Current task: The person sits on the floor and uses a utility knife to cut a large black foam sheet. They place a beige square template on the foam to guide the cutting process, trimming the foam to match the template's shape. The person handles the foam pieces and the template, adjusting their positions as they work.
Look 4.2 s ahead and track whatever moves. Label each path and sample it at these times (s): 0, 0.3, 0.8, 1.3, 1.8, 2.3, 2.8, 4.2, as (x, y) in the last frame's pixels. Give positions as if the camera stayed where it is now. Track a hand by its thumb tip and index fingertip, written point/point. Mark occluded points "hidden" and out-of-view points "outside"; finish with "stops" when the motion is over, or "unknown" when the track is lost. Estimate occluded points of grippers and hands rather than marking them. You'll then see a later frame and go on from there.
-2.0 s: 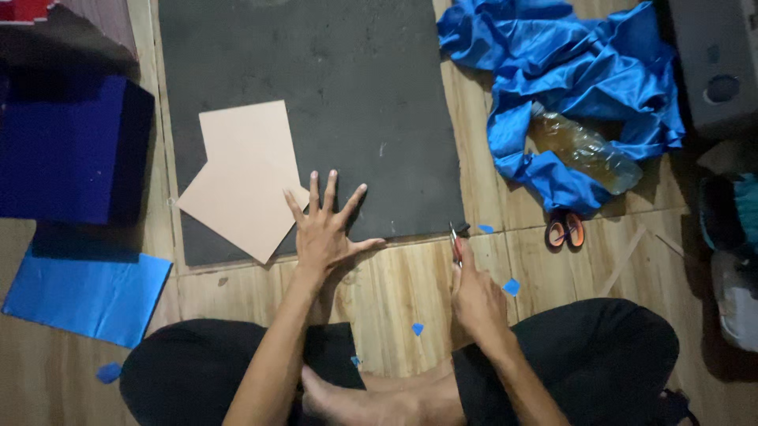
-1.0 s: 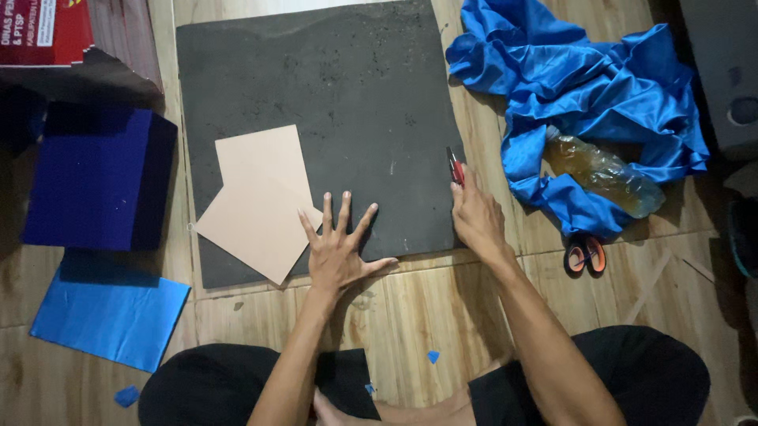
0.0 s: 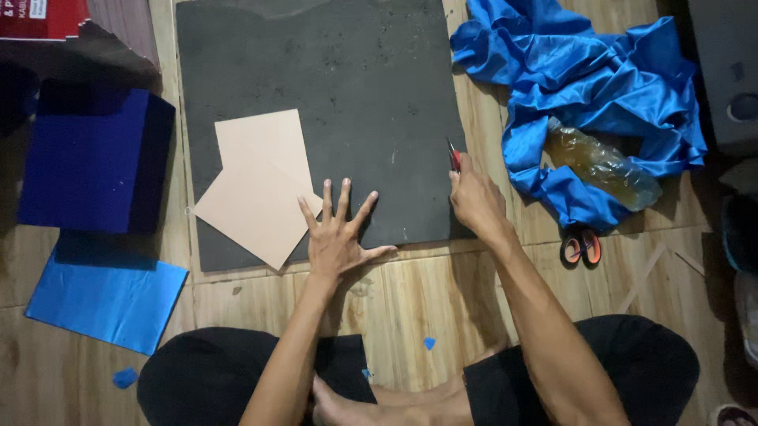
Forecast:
red utility knife: (455, 160) (469, 236) (404, 209) (367, 168) (364, 165) (365, 173) (376, 233) (366, 168)
left hand: (390, 251)/(378, 194) (392, 246)/(374, 190) (365, 234)/(358, 196) (363, 238)/(357, 197) (359, 218)/(355, 197) stops
right hand: (453, 173)/(457, 162) (468, 253)/(469, 234) (401, 233)/(406, 202) (365, 185)/(371, 167) (360, 183)/(367, 176) (361, 188)/(368, 181) (373, 253)/(379, 240) (363, 185)/(371, 168)

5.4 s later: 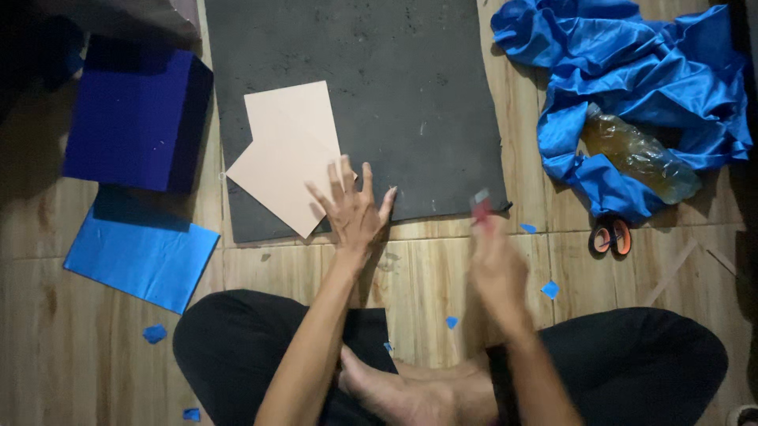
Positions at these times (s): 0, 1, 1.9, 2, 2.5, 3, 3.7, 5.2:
red utility knife: (481, 211) (369, 240) (409, 131) (407, 131) (401, 124) (408, 134) (472, 213) (492, 112)
large black foam sheet: (355, 97) (383, 79) (379, 79) (379, 80) (378, 78) (381, 79) (379, 79) outside
left hand: (392, 191)/(366, 165) (318, 146)/(294, 128) (347, 152)/(296, 130) (348, 151)/(296, 130) (368, 165)/(314, 122) (368, 162)/(314, 121) (370, 163)/(315, 120) (295, 204)/(287, 197)
right hand: (479, 230)/(484, 225) (378, 260)/(372, 262) (413, 146)/(417, 141) (411, 147)/(415, 143) (405, 141)/(413, 136) (416, 154)/(423, 144) (477, 233)/(480, 230) (473, 118)/(491, 118)

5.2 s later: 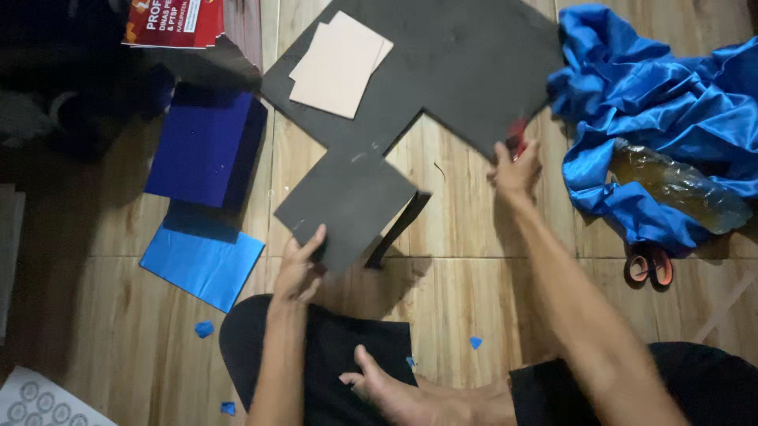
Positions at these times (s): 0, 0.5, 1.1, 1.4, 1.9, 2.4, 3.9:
red utility knife: (516, 137) (487, 177) (509, 68) (369, 67) (413, 57) (476, 254) (479, 225)
beige square template: (335, 71) (335, 71) (335, 71) (299, 55) (333, 47) (470, 207) (459, 160)
small black foam square: (346, 207) (386, 200) (408, 203) (419, 222) (428, 213) (407, 202) (437, 182)
narrow black foam strip: (399, 227) (445, 197) (491, 114) (504, 113) stops
left hand: (328, 216)/(323, 211) (370, 215)/(366, 207) (398, 216)/(385, 216) (412, 229)/(405, 223) (411, 226)/(410, 218) (396, 229)/(388, 238) (404, 226)/(408, 210)
right hand: (497, 143)/(516, 143) (456, 182)/(466, 186) (482, 80)/(490, 80) (341, 89)/(375, 88) (392, 83)/(400, 85) (461, 259)/(464, 264) (482, 221)/(485, 209)

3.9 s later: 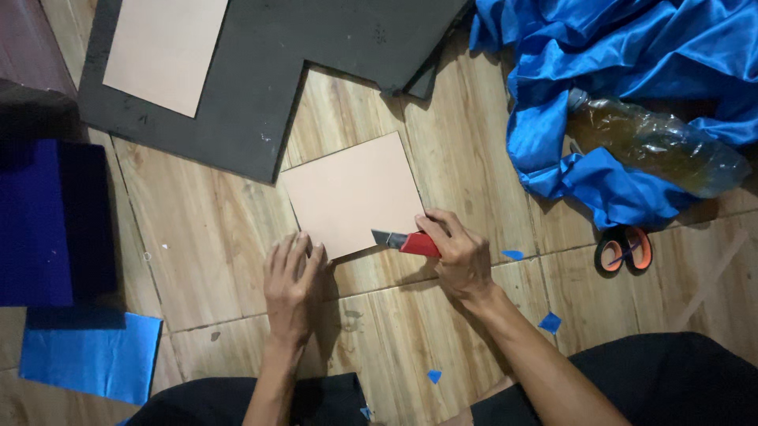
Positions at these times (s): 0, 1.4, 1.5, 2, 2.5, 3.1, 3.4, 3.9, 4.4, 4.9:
red utility knife: (415, 244) (411, 249) (411, 248) (408, 136) (388, 134) (398, 275) (412, 274) (408, 267) (414, 264) (405, 276)
beige square template: (353, 196) (355, 200) (355, 199) (352, 198) (343, 203) (336, 256) (350, 238) (350, 223) stops
small black foam square: (353, 199) (355, 201) (355, 200) (352, 199) (344, 201) (337, 251) (351, 234) (353, 217) stops
left hand: (323, 264)/(322, 245) (330, 263)/(320, 246) (329, 263)/(319, 246) (329, 260)/(318, 244) (323, 258)/(311, 244) (307, 246)/(289, 225) (311, 230)/(288, 218) (311, 257)/(301, 235) (331, 282)/(336, 275) (336, 286)/(338, 274)
right hand: (417, 239)/(420, 221) (424, 240)/(419, 235) (422, 240)/(421, 234) (396, 148)/(407, 152) (391, 157)/(385, 140) (384, 273)/(400, 265) (423, 268)/(410, 256) (410, 267)/(404, 254) (416, 263)/(405, 250) (410, 269)/(403, 264)

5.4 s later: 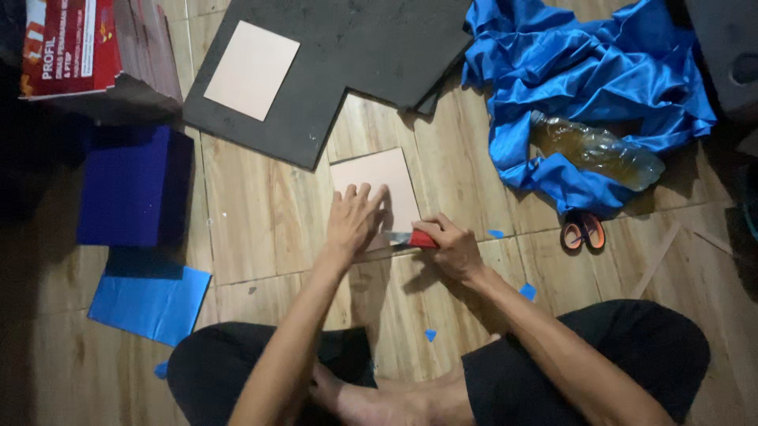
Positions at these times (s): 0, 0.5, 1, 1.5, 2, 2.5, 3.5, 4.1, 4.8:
red utility knife: (418, 239) (460, 198) (418, 179) (407, 172) (410, 175) (412, 183) (434, 264) (421, 183) (408, 167)
left hand: (371, 206)/(385, 193) (402, 207)/(389, 187) (402, 209)/(392, 178) stops
right hand: (413, 243)/(413, 229) (454, 210)/(455, 204) (418, 194)/(422, 197) (407, 186)/(409, 170) (410, 187)/(411, 174) (413, 198)/(411, 185) (440, 284)/(436, 261) (423, 197)/(422, 177) (408, 180)/(409, 167)

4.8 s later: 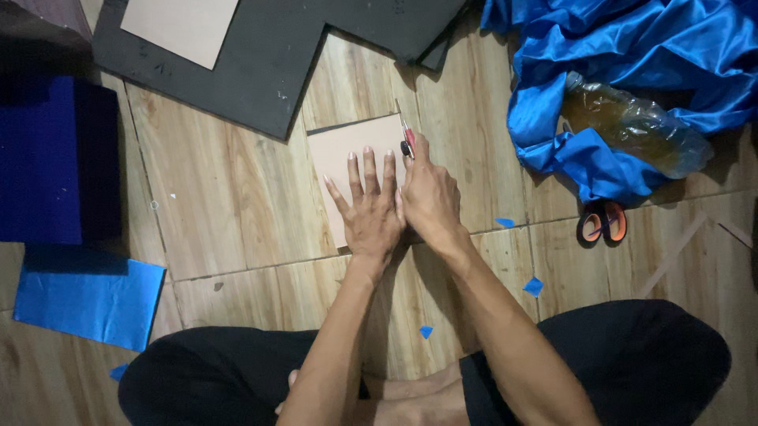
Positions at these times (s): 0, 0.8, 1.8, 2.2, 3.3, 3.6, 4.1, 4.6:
red utility knife: (410, 142) (426, 212) (427, 175) (412, 150) (452, 274) (440, 173) (431, 154) (417, 158)
right hand: (410, 160)/(410, 140) (432, 233)/(428, 209) (429, 197)/(430, 169) (410, 166)/(411, 144) (458, 294)/(461, 263) (428, 195)/(441, 182) (425, 176)/(430, 163) (418, 174)/(417, 153)

